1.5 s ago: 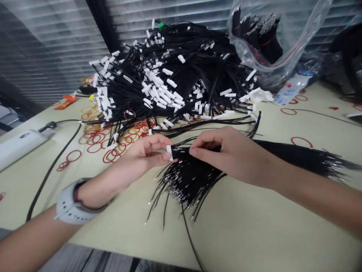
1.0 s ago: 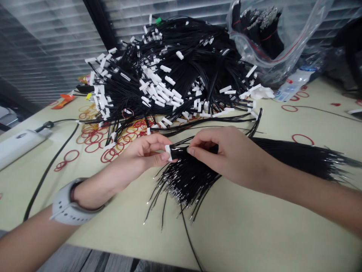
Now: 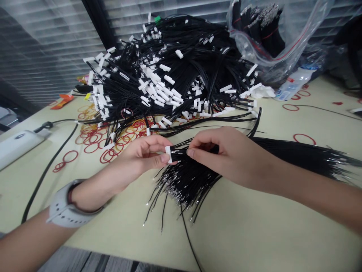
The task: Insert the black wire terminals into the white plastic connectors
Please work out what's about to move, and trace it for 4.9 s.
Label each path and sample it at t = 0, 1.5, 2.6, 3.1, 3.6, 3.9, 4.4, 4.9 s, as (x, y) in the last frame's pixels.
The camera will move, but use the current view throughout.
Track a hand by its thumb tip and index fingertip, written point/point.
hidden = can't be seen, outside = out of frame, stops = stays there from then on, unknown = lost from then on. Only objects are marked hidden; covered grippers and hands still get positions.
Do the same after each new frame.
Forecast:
left hand: (174, 158)/(172, 148) (174, 160)/(173, 152) (175, 162)/(174, 153) (176, 164)/(176, 156) (176, 163)/(176, 154) (178, 163)/(176, 155) stops
right hand: (191, 151)/(193, 163) (191, 155)/(190, 166) (191, 157)/(189, 165) (187, 158)/(185, 166) (187, 160)/(185, 168) (186, 159)/(184, 167) (183, 160)/(184, 168) (190, 156)/(189, 163)

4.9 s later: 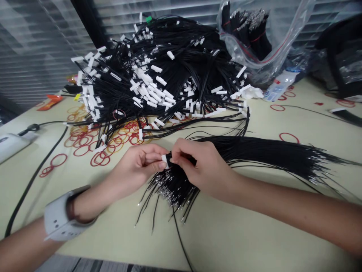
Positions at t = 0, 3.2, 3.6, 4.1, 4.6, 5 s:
white connector with black wires: (167, 160) outside (343, 111) stops
bundle of loose black wires: (240, 149) (248, 146) (255, 145) (241, 145) (230, 149) (240, 146)
left hand: (171, 165)/(170, 158) (247, 158)/(258, 145) (258, 156)/(250, 140) (193, 200)/(198, 147) (184, 195)/(191, 161) (146, 135)/(145, 135)
right hand: (181, 157)/(180, 165) outside outside outside/(324, 137) (287, 124)/(302, 91) (182, 124)/(180, 126)

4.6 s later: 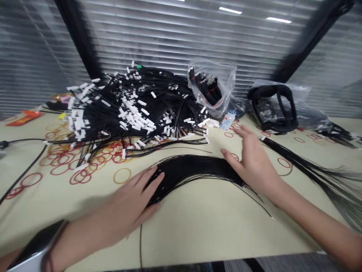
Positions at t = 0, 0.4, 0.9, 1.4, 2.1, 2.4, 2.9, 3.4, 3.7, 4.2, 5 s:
white connector with black wires: (126, 153) (128, 152) (130, 159) (133, 165) (132, 171) (134, 172) stops
bundle of loose black wires: (192, 166) (200, 164) stops
left hand: (158, 206)/(166, 176) (130, 156)/(129, 155) (133, 160)/(132, 158) (138, 168)/(135, 164) (137, 175)/(138, 167) (138, 176)/(139, 168) stops
right hand: (222, 150)/(229, 131) (161, 146)/(159, 148) (159, 185)/(160, 187) (161, 173)/(156, 177) (151, 168)/(155, 175) (153, 170)/(158, 178) (154, 170)/(159, 178) (154, 171)/(158, 178) (155, 171)/(158, 178) (154, 172)/(157, 180) (154, 174)/(157, 181)

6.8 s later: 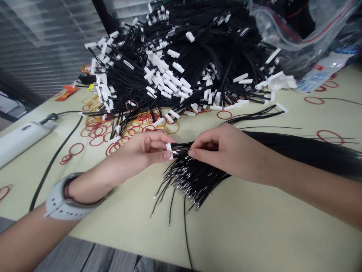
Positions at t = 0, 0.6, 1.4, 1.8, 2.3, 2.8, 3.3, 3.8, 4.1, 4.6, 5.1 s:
white connector with black wires: (171, 150) (171, 151) (172, 152) (172, 153) (173, 154) (173, 155) (173, 156) (174, 156) (173, 155) (174, 157) (175, 157)
left hand: (176, 153)/(178, 146) (176, 153)/(177, 146) (177, 156)/(179, 149) (178, 157)/(180, 149) (178, 157)/(179, 149) (177, 159)/(180, 151) (180, 161)/(184, 152) (178, 160)/(180, 153) (177, 159)/(178, 151) (180, 161)/(179, 152) (181, 161)/(181, 155)
right hand: (190, 153)/(193, 162) (190, 153)/(193, 163) (192, 155)/(194, 164) (190, 155)/(193, 164) (189, 157)/(191, 165) (189, 158)/(189, 164) (190, 159)/(192, 166) (191, 160)/(193, 168) (189, 157)/(191, 166) (192, 163)/(197, 170) (192, 165)/(206, 169)

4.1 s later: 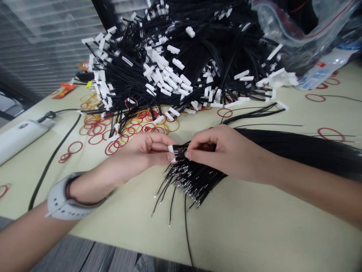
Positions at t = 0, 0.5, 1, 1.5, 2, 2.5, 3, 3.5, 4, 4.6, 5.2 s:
white connector with black wires: (173, 153) (174, 155) (175, 155) (173, 152) (174, 153) (174, 156) (173, 154) (175, 154) (175, 153) (175, 153) (171, 130)
left hand: (177, 157)/(179, 149) (181, 159)/(180, 150) (181, 159)/(181, 153) (181, 155)/(179, 150) (180, 158)/(184, 152) (179, 159)/(185, 153) (179, 159)/(186, 153) (181, 158)/(188, 154) (182, 157)/(187, 150) (184, 160)/(189, 155) (174, 136)/(174, 128)
right hand: (190, 155)/(192, 164) (193, 161)/(197, 168) (193, 163)/(206, 167) (191, 159)/(198, 167) (190, 160)/(198, 167) (190, 162)/(195, 169) (189, 157)/(190, 166) (186, 160)/(188, 167) (191, 154)/(191, 161) (183, 152)/(188, 163) (190, 150)/(190, 154)

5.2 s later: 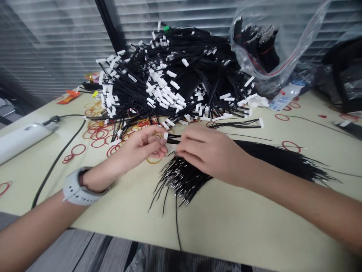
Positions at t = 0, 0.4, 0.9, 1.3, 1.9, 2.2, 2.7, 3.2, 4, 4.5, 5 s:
white connector with black wires: (167, 138) (165, 140) (166, 144) (166, 148) (166, 150) (165, 150) (165, 152) (165, 152) (165, 152) stops
left hand: (169, 142)/(170, 136) (170, 148)/(165, 142) (167, 152)/(169, 150) (169, 155)/(170, 144) (170, 155)/(172, 147) (169, 153)/(171, 147) (170, 155)/(172, 149) (168, 155)/(170, 148) (169, 155)/(172, 149) (172, 158)/(178, 153) (172, 158)/(176, 154)
right hand: (182, 154)/(182, 157) (192, 167)/(193, 177) (183, 155)/(187, 160) (186, 151)/(187, 159) (185, 153)/(188, 158) (188, 152)/(191, 159) (190, 154)/(190, 162) (189, 153)/(190, 160) (190, 151)/(191, 158) (188, 153)/(189, 160) (183, 156)/(180, 159)

